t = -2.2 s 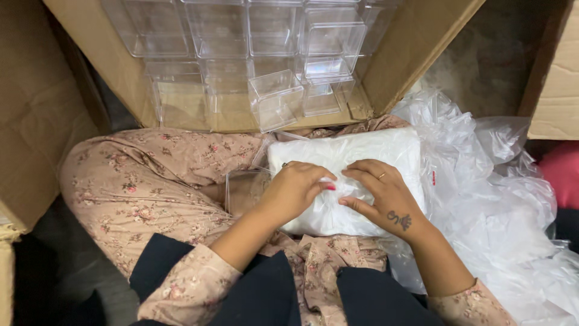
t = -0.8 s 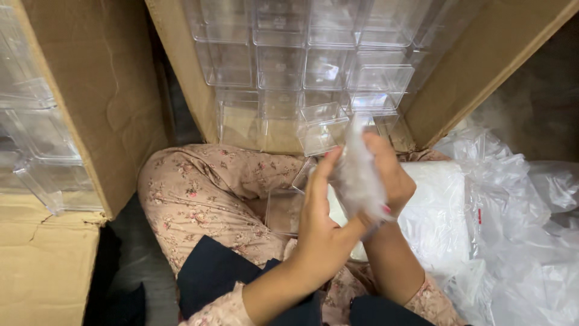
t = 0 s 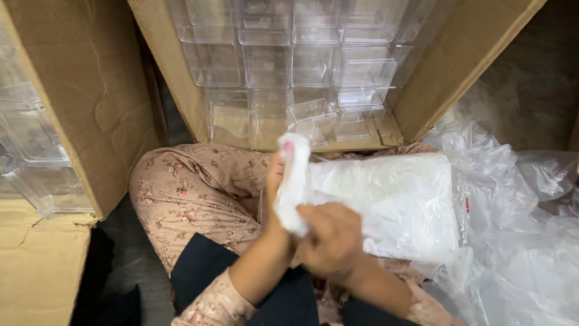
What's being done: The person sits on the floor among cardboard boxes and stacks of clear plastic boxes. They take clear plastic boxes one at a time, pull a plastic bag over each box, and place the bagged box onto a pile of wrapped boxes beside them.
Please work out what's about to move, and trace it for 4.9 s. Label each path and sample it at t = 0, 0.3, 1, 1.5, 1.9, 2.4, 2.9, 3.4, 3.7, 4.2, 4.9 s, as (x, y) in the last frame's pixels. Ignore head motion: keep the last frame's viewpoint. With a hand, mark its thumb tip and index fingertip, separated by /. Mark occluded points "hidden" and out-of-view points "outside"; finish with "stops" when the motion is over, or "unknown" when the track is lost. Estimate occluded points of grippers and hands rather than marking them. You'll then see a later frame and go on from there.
bunch of white plastic bags: (292, 186) (328, 183) (334, 195) (323, 190) (324, 184) (306, 179) (298, 200) (297, 206) stops
thin translucent plastic bag: hidden hidden hidden hidden hidden hidden hidden hidden (312, 187) (320, 191) (312, 168)
left hand: (296, 154)/(306, 151) (338, 168)/(344, 173) (346, 160)/(348, 188) (325, 154)/(327, 163) (327, 168)/(316, 143) (296, 150)/(294, 148) (307, 172)/(307, 154) (303, 162)/(303, 155) (300, 159)/(298, 150) (302, 161)/(304, 161) (289, 137)/(284, 121)
right hand: (314, 199)/(319, 190) (319, 189)/(329, 190) (330, 178)/(349, 166) (339, 183)/(372, 151) (331, 201)/(329, 153) (301, 225)/(301, 200) (288, 229)/(284, 224) (323, 181)/(319, 167) (323, 169)/(324, 156) (353, 148)/(344, 166) (332, 131)/(336, 117)

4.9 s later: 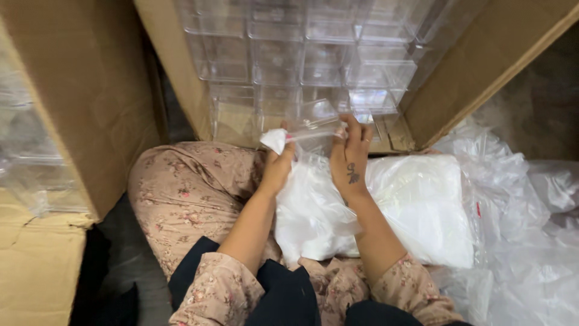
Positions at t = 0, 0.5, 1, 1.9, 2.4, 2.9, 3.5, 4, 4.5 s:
clear plastic box: (318, 125) (318, 186) (387, 184) hidden hidden hidden hidden hidden hidden
clear plastic box: (382, 74) (382, 74) (382, 74) (382, 74) (375, 86) (342, 78) (325, 82) stops
thin translucent plastic bag: (317, 168) (321, 194) (395, 178) hidden hidden hidden hidden hidden hidden
left hand: (294, 134)/(289, 117) (294, 153)/(300, 134) (296, 157)/(297, 135) (302, 163)/(301, 143) (295, 154)/(295, 144) stops
right hand: (340, 130)/(344, 116) (347, 141)/(342, 147) (465, 147)/(451, 161) (395, 80)/(428, 68) (374, 89)/(406, 76) (346, 98)/(364, 72) (308, 150)/(305, 145) (314, 151)/(311, 144) (316, 152)/(316, 147)

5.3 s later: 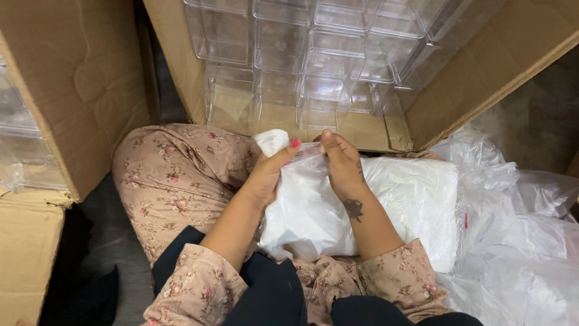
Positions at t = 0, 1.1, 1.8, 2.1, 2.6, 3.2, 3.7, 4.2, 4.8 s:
bunch of white plastic bags: (297, 199) (301, 171) (289, 180) (305, 186) (310, 187) (302, 192) (298, 188) (301, 191) (292, 185)
clear plastic box: (330, 72) (332, 133) (297, 222) (454, 222) (512, 218) stops
clear plastic box: (319, 110) (319, 110) (319, 110) (319, 110) (319, 110) (319, 110) (319, 110) (319, 110) (312, 156)
thin translucent plastic bag: (308, 181) (322, 139) (295, 212) (461, 216) (512, 218) stops
thin translucent plastic bag: hidden hidden hidden hidden hidden (319, 179) (312, 171) (314, 155) (301, 168)
left hand: (293, 144)/(302, 145) (318, 108)/(319, 108) (315, 128)/(314, 129) (311, 146)/(314, 122) (325, 151)/(323, 137) (299, 134)/(303, 135) (290, 121)/(288, 125) (296, 110)/(303, 93) (292, 118)/(302, 118)
right hand: (331, 131)/(320, 146) (383, 105)/(387, 106) (333, 189)/(333, 189) (525, 218)/(534, 231) (453, 229)/(507, 250) (339, 137)/(332, 147) (350, 115)/(361, 108) (347, 104)/(347, 100) (335, 124)/(327, 110)

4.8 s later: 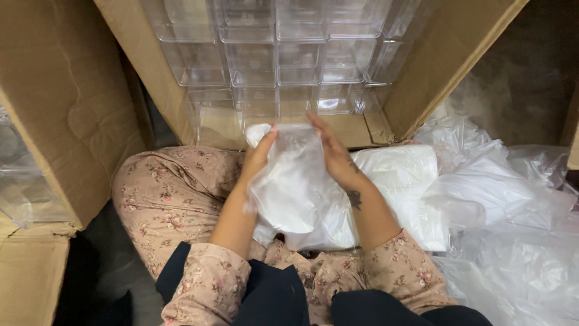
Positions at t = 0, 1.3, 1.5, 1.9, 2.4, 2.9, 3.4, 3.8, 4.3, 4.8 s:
bunch of white plastic bags: (285, 195) (280, 196) (287, 198) (274, 199) (294, 193) (267, 185) (252, 198) (271, 202) (263, 197) (265, 195)
clear plastic box: (297, 163) (289, 174) (307, 185) (291, 197) (427, 250) (496, 283) hidden hidden hidden hidden
clear plastic box: (257, 110) (257, 110) (257, 110) (257, 110) (257, 110) (257, 110) (257, 110) (257, 110) (257, 110) (283, 114)
clear plastic lid: hidden hidden hidden hidden hidden hidden (308, 161) (297, 152) (263, 152) (255, 152)
thin translucent plastic bag: (291, 177) (285, 178) (308, 189) (290, 191) (431, 232) (502, 269) hidden hidden hidden hidden
left hand: (276, 131)/(286, 130) (276, 131)/(286, 130) (290, 139)/(299, 138) (274, 123)/(280, 128) (291, 143)/(292, 131) (263, 157)/(263, 134) (232, 148)/(234, 141) (276, 151)/(270, 135) (250, 158)/(251, 124) (243, 142)/(242, 128)
right hand: (316, 131)/(309, 119) (317, 149)/(320, 136) (322, 145)/(330, 131) (310, 176)/(297, 156) (465, 238)/(442, 209) (546, 232)/(578, 215) (310, 200)/(313, 153) (302, 151)/(302, 144) (290, 125)/(302, 101) (300, 131)/(320, 107)

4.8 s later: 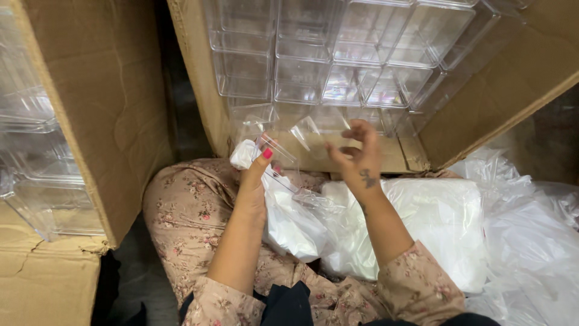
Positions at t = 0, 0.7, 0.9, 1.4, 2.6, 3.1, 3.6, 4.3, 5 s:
bunch of white plastic bags: (285, 208) (297, 226) (299, 227) (298, 218) (279, 199) (286, 225) (293, 219) (297, 230) (299, 232)
clear plastic box: (322, 132) (331, 179) (332, 182) (319, 172) (354, 137) (355, 129) stops
clear plastic box: (252, 127) (252, 127) (252, 127) (252, 127) (255, 126) (304, 177) (303, 163) (315, 177) (316, 176)
clear plastic lid: (279, 163) (308, 173) (308, 175) (302, 175) hidden hidden hidden hidden hidden
clear plastic lid: hidden hidden hidden hidden (301, 239) (314, 174) (314, 173) (337, 169) (328, 176)
left hand: (269, 153)/(266, 136) (315, 206)/(312, 138) (316, 213)/(316, 140) (309, 166)/(303, 145) (260, 139)/(229, 108) (298, 186)/(300, 146) (296, 161)/(293, 136) (311, 196)/(312, 145) (311, 203)/(313, 144)
right hand: (327, 145)/(349, 123) (314, 211)/(352, 159) (313, 214)/(351, 161) (310, 204)/(332, 164) (347, 149)/(372, 127) (324, 175)/(326, 154) (310, 204)/(323, 192) (318, 209)/(350, 139) (311, 212)/(338, 148)

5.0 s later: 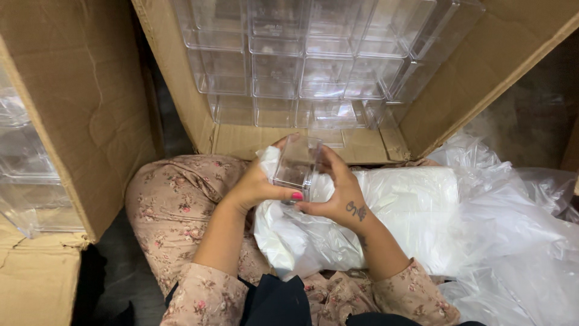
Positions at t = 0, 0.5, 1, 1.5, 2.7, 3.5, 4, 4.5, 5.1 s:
bunch of white plastic bags: (285, 226) (288, 218) (281, 202) (297, 205) (295, 212) (301, 217) (298, 215) (306, 221) (304, 218)
clear plastic box: (297, 168) (334, 149) (336, 145) (331, 144) stops
left hand: (296, 197)/(297, 140) (306, 182)/(299, 151) (269, 166)/(283, 130) (299, 165)/(288, 133) (297, 175)/(290, 164) (303, 175)/(308, 176) (294, 168)/(307, 169) (306, 177)/(315, 177) (307, 180)/(311, 174)
right hand: (298, 207)/(322, 143) (333, 177)/(377, 124) (336, 157)/(359, 124) (295, 186)/(301, 159) (331, 168)/(340, 156) (311, 193)/(325, 153) (333, 179)/(338, 150) (328, 182)/(340, 153) (316, 188)/(316, 165)

